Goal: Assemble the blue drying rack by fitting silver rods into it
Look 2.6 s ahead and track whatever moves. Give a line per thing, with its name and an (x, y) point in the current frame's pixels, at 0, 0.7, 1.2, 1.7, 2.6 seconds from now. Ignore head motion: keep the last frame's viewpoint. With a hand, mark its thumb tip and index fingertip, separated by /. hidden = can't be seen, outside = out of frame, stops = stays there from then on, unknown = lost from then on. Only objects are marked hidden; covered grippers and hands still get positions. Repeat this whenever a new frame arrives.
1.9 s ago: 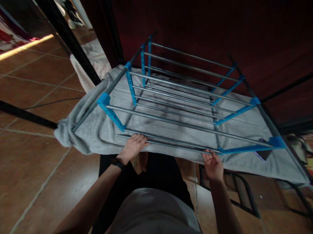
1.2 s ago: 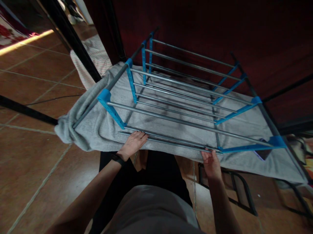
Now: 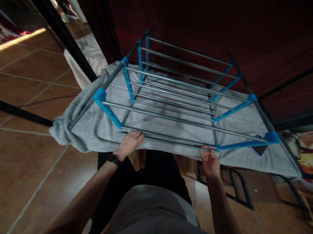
left hand: (143, 139)/(144, 138) (129, 137)/(130, 134) (129, 137)/(130, 135) (123, 131)/(121, 131) (124, 130)/(123, 130)

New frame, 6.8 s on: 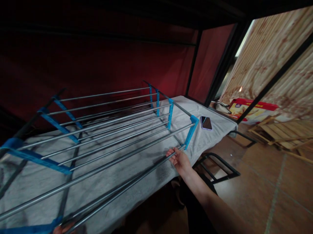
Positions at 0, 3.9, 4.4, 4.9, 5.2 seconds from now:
silver metal rod: (139, 179) (131, 162) (129, 164) (131, 162) (131, 162)
right hand: (175, 149)/(174, 149) (158, 148)/(158, 146) stops

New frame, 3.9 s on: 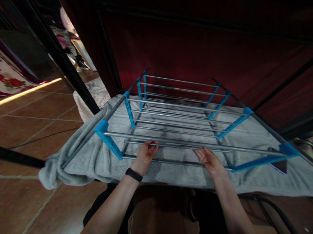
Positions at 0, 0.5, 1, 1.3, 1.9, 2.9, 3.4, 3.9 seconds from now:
left hand: (152, 143)/(150, 140) (158, 143)/(155, 141) (152, 141)/(150, 140) (145, 141)/(145, 139) (138, 141)/(134, 139) (133, 141)/(132, 138) (135, 139)/(133, 136) (143, 140)/(141, 137)
right hand: (203, 149)/(205, 148) (201, 150)/(204, 149) (202, 149)/(206, 148) (203, 150)/(205, 149) (205, 149)/(208, 149) (209, 150)/(211, 147) (211, 150)/(212, 147) (212, 149)/(213, 148)

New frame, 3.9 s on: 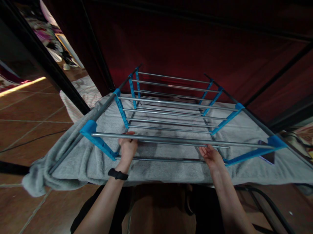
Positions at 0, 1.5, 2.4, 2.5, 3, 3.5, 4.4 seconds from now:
silver metal rod: (176, 144) (161, 145) (155, 143) (155, 143) (150, 145) (148, 146) (162, 145)
left hand: (137, 139)/(134, 136) (153, 149)/(161, 144) (151, 147)/(158, 142) (152, 147)/(159, 143) (155, 149)/(161, 144) (155, 149)/(161, 145) (158, 147)/(159, 144)

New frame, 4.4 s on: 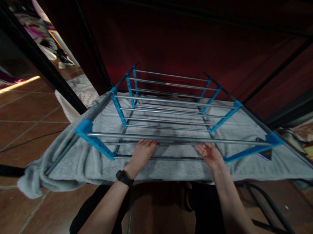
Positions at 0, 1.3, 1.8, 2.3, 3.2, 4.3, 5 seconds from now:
silver metal rod: (160, 144) (167, 140) (167, 139) (168, 139) (167, 139) (169, 144) (168, 143)
left hand: (156, 146)/(158, 143) (139, 141)/(141, 141) (136, 140)/(139, 139) (137, 137)/(139, 132) (130, 133)/(126, 133) (130, 141)/(128, 139) (131, 141)/(128, 139)
right hand: (203, 144)/(205, 141) (216, 142)/(217, 141) (208, 141)/(211, 139) (201, 143)/(204, 139) (201, 144)/(203, 141) (200, 146)/(202, 144) (202, 146)/(204, 145)

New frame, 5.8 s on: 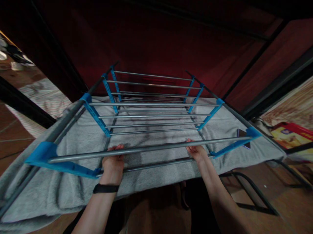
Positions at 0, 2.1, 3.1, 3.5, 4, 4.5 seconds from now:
silver metal rod: (159, 148) (159, 148) (160, 149) (161, 147) (166, 145) (165, 146)
left hand: (114, 150)/(114, 148) (114, 150)/(114, 148) (103, 153)/(100, 152) (108, 153)/(104, 151) (124, 150)/(121, 146) (131, 151)/(129, 147)
right hand: (191, 144)/(193, 140) (190, 141)/(191, 140) (197, 146)/(199, 144) (200, 142)/(203, 141) (196, 143)/(198, 140) (191, 144)/(193, 141)

